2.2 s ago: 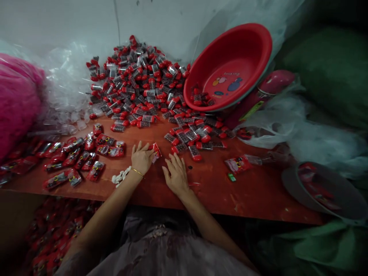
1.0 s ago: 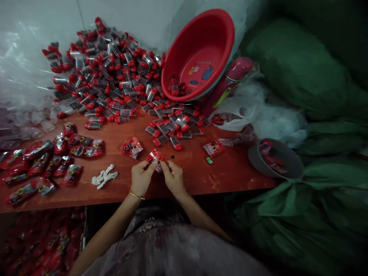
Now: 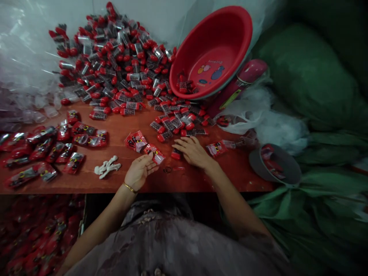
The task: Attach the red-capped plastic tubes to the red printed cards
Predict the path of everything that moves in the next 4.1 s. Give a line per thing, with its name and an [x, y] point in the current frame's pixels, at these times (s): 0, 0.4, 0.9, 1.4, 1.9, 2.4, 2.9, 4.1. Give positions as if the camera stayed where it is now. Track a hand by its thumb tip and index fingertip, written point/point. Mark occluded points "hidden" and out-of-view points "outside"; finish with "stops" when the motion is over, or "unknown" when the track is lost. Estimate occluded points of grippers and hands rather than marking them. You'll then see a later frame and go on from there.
red printed card sleeve: [154, 153] [154, 156] [161, 160] [158, 156] [157, 150] [155, 146] [162, 148] [164, 148]
red-capped plastic tube: [178, 154] [177, 166] [172, 174] [173, 167] [168, 164] [163, 163] [166, 172] [171, 165]
left hand: [155, 153]/[152, 157] [154, 154]/[152, 158] [161, 159]/[158, 162] [168, 161]/[165, 160] [161, 158]/[164, 167] [161, 157]/[166, 159] [170, 161]/[172, 161] [170, 161]/[172, 164]
right hand: [184, 152]/[173, 147] [180, 170]/[174, 168] [176, 173]/[173, 176] [174, 167]/[169, 168] [166, 166]/[163, 168] [166, 162]/[161, 164] [170, 164]/[165, 170] [172, 164]/[168, 167]

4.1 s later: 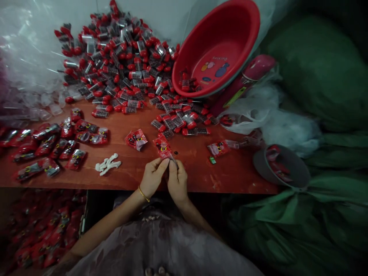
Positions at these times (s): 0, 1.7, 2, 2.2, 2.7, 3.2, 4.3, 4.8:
red printed card sleeve: [163, 146] [156, 146] [160, 147] [163, 144] [165, 147] [172, 152] [175, 162] [171, 158]
left hand: [169, 159]/[171, 162] [169, 150]/[174, 154] [174, 157]/[180, 156] [171, 153]/[178, 155] [174, 158]/[173, 165] [169, 158]/[172, 152] [166, 164]/[168, 158] [167, 166]/[170, 153]
right hand: [171, 162]/[167, 165] [166, 163]/[163, 160] [168, 162]/[162, 163] [171, 162]/[165, 164] [172, 164]/[165, 167] [173, 157]/[170, 152] [166, 164]/[167, 158] [164, 162]/[165, 160]

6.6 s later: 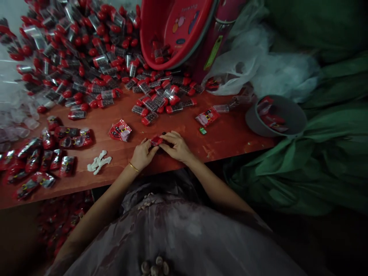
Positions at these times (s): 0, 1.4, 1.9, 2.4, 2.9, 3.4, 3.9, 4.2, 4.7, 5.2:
red printed card sleeve: [157, 141] [148, 124] [147, 129] [155, 129] [158, 131] [156, 130] [157, 132] [159, 133] [162, 137] [154, 126]
red-capped plastic tube: hidden [156, 141] [156, 142] [155, 143] [158, 145] [156, 144] [156, 144] [159, 146] [160, 148] [153, 140]
left hand: [158, 147]/[159, 143] [151, 132]/[164, 137] [159, 141]/[159, 137] [161, 142]/[158, 137] [164, 146]/[160, 142] [161, 146]/[157, 140] [158, 149]/[156, 148] [159, 150]/[159, 148] [162, 153]/[164, 153] [155, 147]/[156, 145]
right hand: [160, 144]/[157, 139] [156, 146]/[159, 150] [156, 146]/[160, 151] [165, 138]/[161, 136] [165, 139]/[163, 143] [163, 140]/[161, 143] [162, 139]/[159, 139] [163, 141]/[162, 144] [161, 127]/[163, 137] [155, 116]/[158, 127]

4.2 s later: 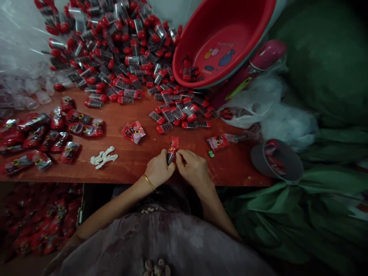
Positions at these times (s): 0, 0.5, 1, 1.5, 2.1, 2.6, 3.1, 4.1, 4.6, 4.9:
red printed card sleeve: [174, 145] [177, 150] [172, 137] [176, 137] [179, 134] [179, 134] [179, 132] [175, 153] [165, 161] [167, 161]
red-capped plastic tube: [170, 157] [172, 160] [168, 150] [159, 147] [164, 161] [156, 148] [192, 152] [190, 148] [185, 154] [192, 154]
left hand: [169, 161]/[169, 159] [174, 166]/[175, 165] [168, 158]/[169, 156] [159, 152]/[167, 142] [165, 160]/[167, 159] [159, 146]/[156, 145] [180, 139]/[172, 138] [166, 148]/[165, 149] [159, 156]/[158, 158] [161, 156]/[159, 158]
right hand: [178, 154]/[175, 157] [181, 141]/[178, 150] [176, 128]/[174, 138] [180, 126]/[180, 128] [157, 171]/[162, 150] [170, 143]/[175, 134] [191, 150]/[195, 149] [181, 151]/[176, 148] [190, 157]/[182, 148] [187, 158]/[190, 151]

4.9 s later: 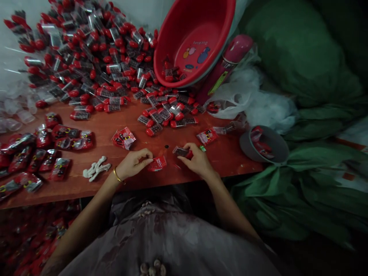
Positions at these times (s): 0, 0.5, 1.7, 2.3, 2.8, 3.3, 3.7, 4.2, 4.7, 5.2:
red printed card sleeve: [158, 163] [162, 163] [160, 164] [159, 162] [159, 154] [163, 157] [164, 158] [154, 145] stops
red-capped plastic tube: [183, 153] [178, 161] [175, 167] [173, 167] [175, 154] [177, 152] [175, 152] [169, 154] [173, 154] [168, 158]
left hand: [152, 159]/[151, 161] [155, 159]/[154, 161] [154, 157]/[152, 160] [153, 157]/[153, 159] [151, 153]/[152, 153] [155, 160]/[156, 162] [157, 162]/[159, 162] [156, 141]/[155, 146] [153, 139]/[154, 145] [150, 142]/[153, 146]
right hand: [180, 157]/[182, 150] [172, 169]/[172, 156] [169, 176]/[166, 165] [168, 176]/[166, 166] [167, 158]/[171, 153] [169, 155]/[171, 149] [167, 155]/[171, 150] [165, 154]/[168, 150] [174, 153]/[169, 152] [167, 155]/[163, 159]

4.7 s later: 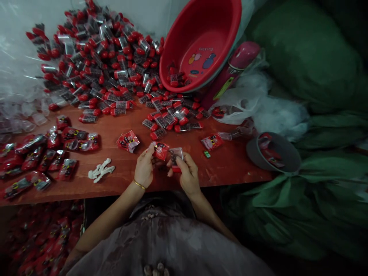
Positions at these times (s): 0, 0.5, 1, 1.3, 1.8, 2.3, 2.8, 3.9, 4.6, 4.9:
red printed card sleeve: [160, 151] [160, 151] [161, 153] [152, 144] [161, 152] [154, 159] [146, 171] hidden [63, 176] [63, 176]
red-capped plastic tube: [177, 159] [171, 163] [171, 166] [167, 160] [167, 161] [156, 167] [145, 175] hidden [60, 179] [60, 179]
left hand: [157, 143]/[157, 149] [154, 147]/[156, 150] [160, 150]/[162, 155] [163, 150]/[160, 151] [169, 158]/[170, 163] [162, 167]/[162, 173] [152, 178]/[148, 183] unknown
right hand: [177, 158]/[172, 157] [170, 160]/[167, 164] [169, 159]/[167, 167] [167, 164]/[167, 158] [163, 168]/[168, 155] [158, 169]/[160, 169] [146, 163]/[145, 160] [136, 171]/[133, 169] [127, 143]/[124, 143] [126, 146]/[121, 146]

